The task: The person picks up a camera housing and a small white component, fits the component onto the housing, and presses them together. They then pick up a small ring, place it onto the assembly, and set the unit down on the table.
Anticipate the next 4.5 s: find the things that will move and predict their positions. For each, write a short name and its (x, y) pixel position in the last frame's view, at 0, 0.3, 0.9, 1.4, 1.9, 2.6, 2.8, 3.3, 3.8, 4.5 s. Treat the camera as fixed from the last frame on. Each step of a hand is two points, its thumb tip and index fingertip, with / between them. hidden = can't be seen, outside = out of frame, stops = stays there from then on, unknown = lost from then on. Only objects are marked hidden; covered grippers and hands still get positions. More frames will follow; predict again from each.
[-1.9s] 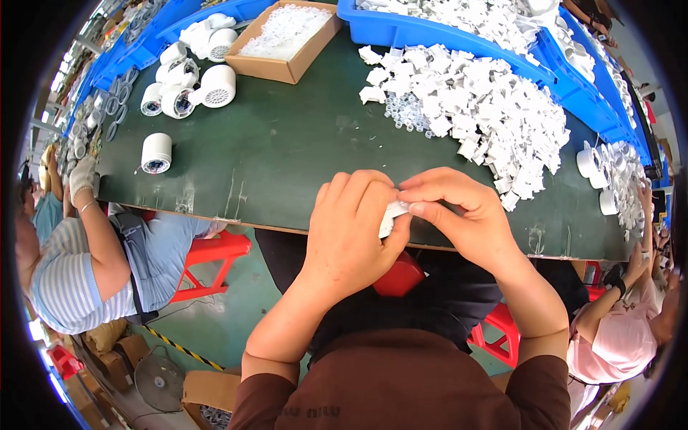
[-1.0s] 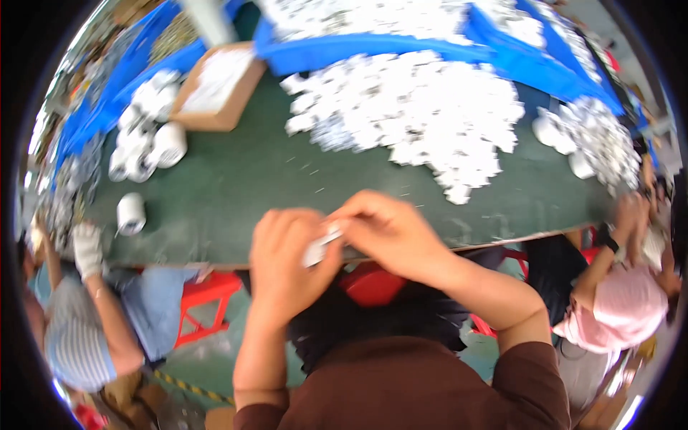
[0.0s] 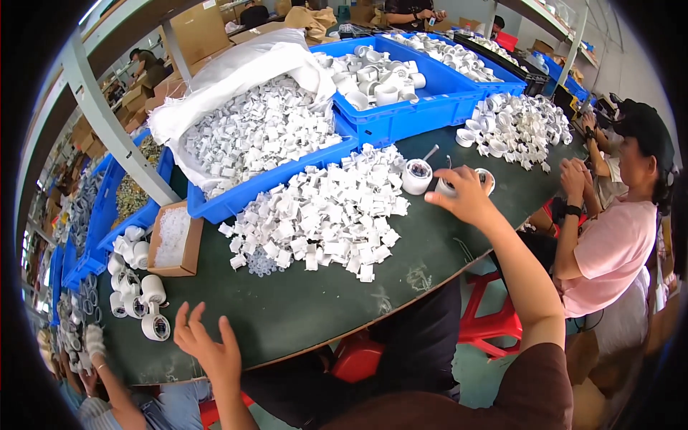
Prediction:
white cylindrical camera housing: (417, 176) (416, 178) (402, 185) (278, 340) (270, 345) (297, 340) (292, 345) (289, 349) (313, 350) (291, 353)
small white plastic cover: hidden hidden hidden hidden hidden hidden hidden (373, 268) (332, 316) (323, 304)
left hand: (214, 323)/(196, 309) (255, 328)/(236, 310) (295, 348)/(282, 331) (309, 346)/(283, 315) (306, 334)/(292, 313) (308, 335)/(304, 322) (303, 335)/(302, 327) (301, 336)/(300, 331) (325, 336)/(329, 326) (297, 344)/(300, 337)
right hand: (427, 201)/(438, 173) (405, 192)/(419, 155) (406, 204)/(416, 161) (326, 341)/(298, 301) (312, 331)/(307, 324) (317, 328)/(313, 322) (326, 328)/(320, 323) (373, 275)/(369, 257) (342, 319)/(327, 307) (324, 322)/(313, 293)

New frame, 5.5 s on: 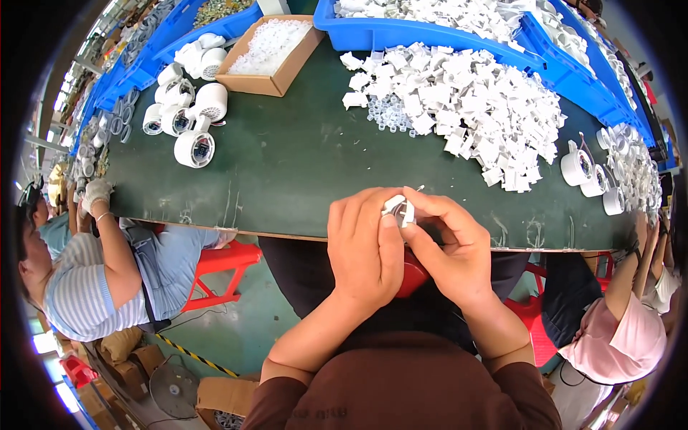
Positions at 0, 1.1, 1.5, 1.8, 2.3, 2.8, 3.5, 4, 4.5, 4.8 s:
white cylindrical camera housing: (396, 218) (357, 235) (356, 233) (365, 232) (383, 225) (377, 230) (232, 112) stops
white cylindrical camera housing: (576, 167) (576, 167) (576, 167) (576, 167) (576, 167) (576, 167) (574, 167) (545, 184) (398, 225) (393, 227)
small white plastic cover: (406, 213) (374, 221) (372, 217) (382, 214) (390, 213) (388, 214) (250, 93) stops
small clear plastic ring: hidden hidden hidden (403, 130) (400, 211) (397, 207) hidden hidden hidden hidden
left hand: (389, 219)/(395, 193) (379, 228)/(379, 208) (376, 225)/(376, 207) (387, 224)/(388, 204) (393, 222)/(387, 199) (387, 223)/(384, 204) (263, 177)/(228, 146) (371, 225)/(376, 189) (410, 230)/(410, 198) (401, 224)/(405, 210)
right hand: (408, 231)/(405, 194) (401, 209)/(399, 210) (400, 127)/(400, 122) (415, 133)/(416, 129) (409, 212)/(400, 205) (406, 206)/(395, 195) (553, 162)/(583, 147) (530, 198)/(567, 172) (428, 242)/(436, 182) (430, 223)/(428, 212)

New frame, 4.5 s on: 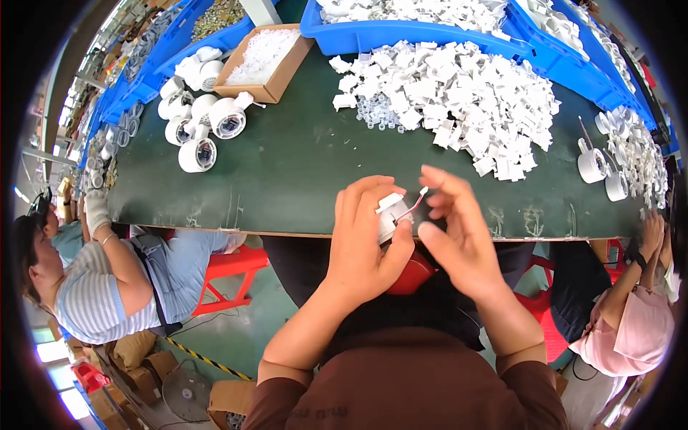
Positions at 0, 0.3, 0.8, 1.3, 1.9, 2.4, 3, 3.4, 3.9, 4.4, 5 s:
white cylindrical camera housing: (391, 218) (376, 222) (396, 230) (410, 225) (405, 235) (403, 245) (360, 212) (352, 209) (322, 233) (322, 212) (370, 213)
small white plastic cover: hidden hidden hidden hidden (479, 148) (422, 208) (390, 206) (383, 202) (355, 203) (373, 197) (368, 198)
left hand: (402, 223)/(400, 190) (392, 217)/(396, 203) (404, 223)/(406, 211) (398, 217)/(400, 210) (392, 210)/(398, 210) (396, 211)/(409, 210) (376, 215)/(380, 184) (384, 219)/(385, 190) (361, 216)/(358, 198) (374, 210)/(367, 190) (366, 209)/(362, 191)
right hand: (420, 234)/(425, 173) (418, 214)/(415, 202) (420, 215)/(416, 215) (438, 222)/(434, 208) (488, 169)/(479, 142) (428, 221)/(413, 193) (394, 226)/(391, 189) (392, 221)/(389, 190) (385, 210)/(376, 202) (396, 132)/(393, 127) (380, 189)/(375, 182)

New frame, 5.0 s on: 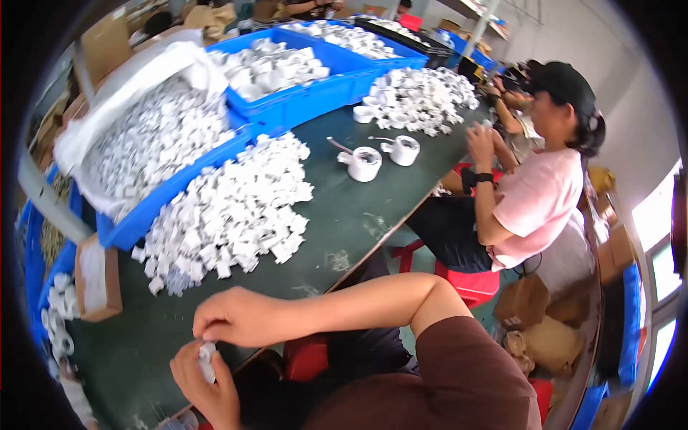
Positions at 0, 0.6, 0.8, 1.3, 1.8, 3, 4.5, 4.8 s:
white cylindrical camera housing: (208, 362) (200, 362) (196, 366) (195, 363) (189, 378) (81, 379) stops
white cylindrical camera housing: (364, 163) (364, 163) (364, 163) (364, 163) (364, 163) (255, 305) (232, 353) (229, 364)
small white plastic cover: hidden hidden hidden hidden hidden hidden (220, 267) (222, 285)
left hand: (214, 355)/(202, 345) (214, 344)/(200, 334) (212, 349)/(197, 341) (209, 348)/(191, 343) (193, 363)/(180, 363) (264, 344)/(221, 316) (231, 342)/(226, 337) (220, 348)/(221, 341)
right hand: (209, 338)/(202, 335) (212, 347)/(206, 344) (208, 351)/(202, 348) (195, 350)/(198, 342) (201, 359)/(197, 356) (267, 324)/(255, 271) (235, 275)/(232, 270) (239, 290)/(232, 288)

